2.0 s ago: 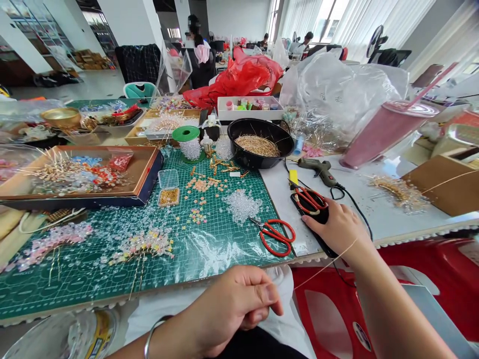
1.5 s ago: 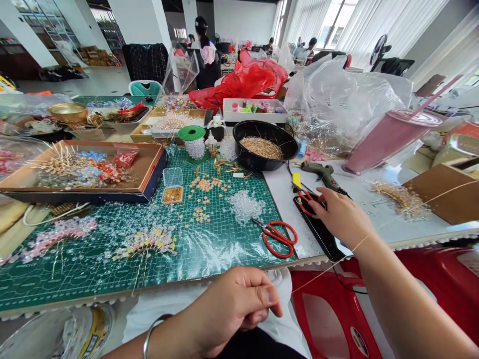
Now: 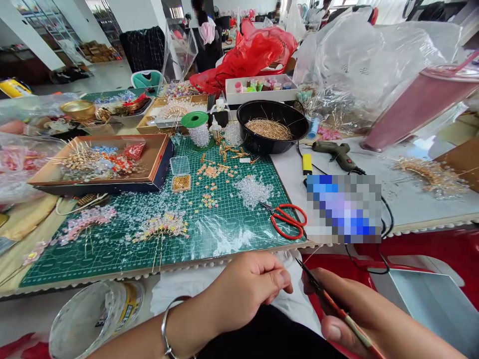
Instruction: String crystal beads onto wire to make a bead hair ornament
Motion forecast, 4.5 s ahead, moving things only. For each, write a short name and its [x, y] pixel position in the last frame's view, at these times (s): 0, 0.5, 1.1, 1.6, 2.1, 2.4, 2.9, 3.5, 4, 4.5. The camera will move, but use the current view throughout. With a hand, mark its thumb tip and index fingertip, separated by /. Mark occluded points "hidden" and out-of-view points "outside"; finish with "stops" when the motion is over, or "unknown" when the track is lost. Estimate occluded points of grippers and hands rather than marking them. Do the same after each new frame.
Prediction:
thin gold wire: [303, 263] [287, 266] [271, 260] [256, 253] [248, 267] [244, 265] [239, 266] [242, 251] [242, 245] [242, 226]
orange-handled pliers: [331, 302] [316, 280] [290, 214] stops
left hand: [294, 274]/[290, 296] [285, 268]/[282, 290] [265, 248]/[276, 264] [246, 248]/[253, 254] [237, 268]/[249, 274] [233, 260]/[243, 272] [233, 259]/[237, 273] [229, 257]/[243, 245] [219, 241]/[229, 230] [207, 204]/[208, 210]
right hand: [315, 325]/[311, 309] [304, 282]/[307, 271] [264, 278]/[248, 257] [259, 254]/[265, 263] [246, 273]/[260, 280] [244, 267]/[251, 276] [239, 261]/[250, 276] [248, 245]/[259, 264] [247, 237]/[255, 256] [244, 220]/[249, 236]

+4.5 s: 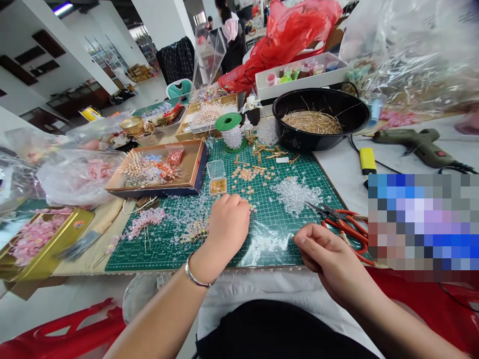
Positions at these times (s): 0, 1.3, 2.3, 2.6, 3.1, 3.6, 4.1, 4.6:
thin gold wire: [292, 237] [299, 288] [308, 304] [307, 300] [306, 286] [325, 254] [329, 254] [337, 282]
left hand: [248, 209]/[248, 215] [308, 312]/[290, 292] [310, 315]/[291, 296] [312, 313]/[293, 293] [303, 297]/[308, 297] [301, 229]/[306, 234] [298, 214]/[300, 223] [324, 261]/[305, 257]
right hand: [296, 232]/[300, 249] [305, 293]/[300, 294] [315, 307]/[318, 325] [316, 307]/[314, 319] [316, 294]/[297, 280] [336, 257]/[336, 274] [331, 248]/[336, 267] [344, 285]/[358, 304]

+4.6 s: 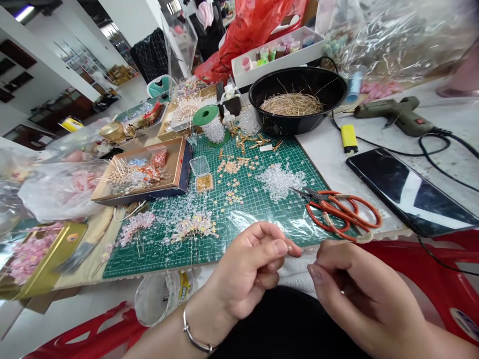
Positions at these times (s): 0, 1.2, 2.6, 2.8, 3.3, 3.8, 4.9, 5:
thin gold wire: [308, 264] [293, 277] hidden hidden hidden hidden [346, 290] [338, 288]
orange-handled pliers: [338, 205] [338, 205] [338, 205] [343, 205] [343, 205] [343, 204] [347, 203] [347, 203]
red-handled scissors: [326, 210] [326, 210] [324, 198] [317, 190] [235, 106] [229, 63] hidden hidden
left hand: [294, 246]/[280, 243] [293, 271]/[291, 259] [317, 219]/[316, 221] [313, 215]/[307, 219] [231, 123]/[230, 131] [238, 72]/[235, 58] [341, 289]/[354, 289] [334, 289]/[347, 290]
right hand: [315, 267]/[325, 284] [301, 279]/[302, 294] [361, 217]/[359, 212] [364, 216]/[363, 212] unknown

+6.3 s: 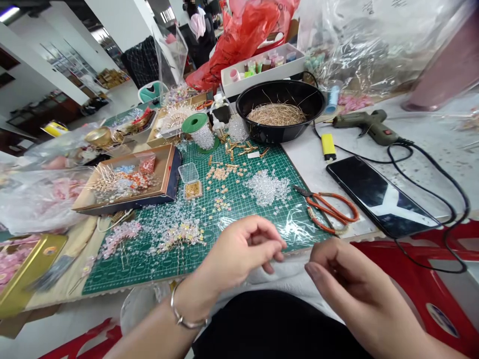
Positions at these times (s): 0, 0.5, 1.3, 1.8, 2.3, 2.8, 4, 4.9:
thin gold wire: [305, 265] [284, 297] [290, 300] [284, 288] [304, 268] [308, 257] [285, 307] [290, 332]
left hand: [284, 242]/[281, 243] [274, 283]/[258, 274] [282, 294]/[267, 282] [279, 286]/[287, 283] [274, 227]/[280, 231] [275, 215]/[276, 223] [285, 307]/[279, 300] [229, 312]/[220, 318]
right hand: [311, 263]/[322, 285] [295, 298]/[304, 324] [296, 299]/[307, 324] [287, 293]/[288, 304] [310, 268]/[312, 285] [312, 254]/[315, 272] [298, 305]/[301, 332] unknown

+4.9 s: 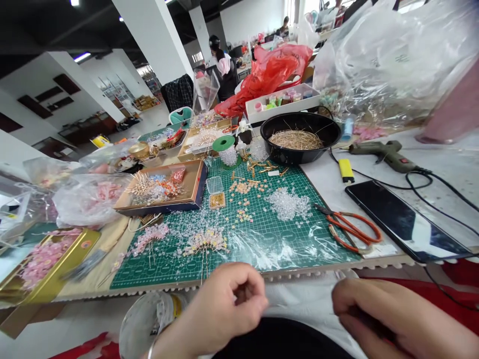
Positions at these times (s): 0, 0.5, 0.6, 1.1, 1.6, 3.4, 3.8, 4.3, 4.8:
thin gold wire: [325, 325] [329, 341] [330, 344] [325, 342] [284, 320] [327, 291] [322, 275] [317, 257] [316, 247]
left hand: [264, 307]/[256, 311] [322, 356]/[306, 340] outside/[317, 347] [327, 351]/outside [278, 250]/[279, 254] [305, 334]/[297, 338] [300, 319]/[310, 306] [285, 229]/[290, 237] [285, 216]/[287, 223]

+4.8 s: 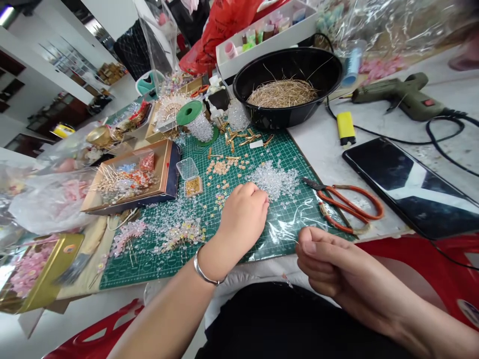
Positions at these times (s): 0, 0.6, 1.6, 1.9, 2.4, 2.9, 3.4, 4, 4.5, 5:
thin gold wire: [299, 242] [291, 271] [288, 262] [297, 260] [301, 257] [285, 293] [277, 297] [277, 264] [265, 270] [280, 291]
left hand: [266, 201]/[269, 208] [284, 270]/[278, 265] [267, 242]/[275, 242] [267, 205]/[273, 207] [280, 231]/[280, 233] [277, 292]/[267, 281] [268, 298]/[281, 302] [216, 211]/[222, 212] [217, 206]/[220, 214] [272, 273]/[272, 279]
right hand: [302, 241]/[317, 258] [287, 269]/[308, 292] [290, 264]/[297, 281] [300, 255]/[308, 275] [301, 252]/[310, 272] [283, 295]/[305, 315] [275, 293]/[281, 304] [280, 262]/[287, 283] [264, 265]/[274, 282] [283, 290]/[304, 320]

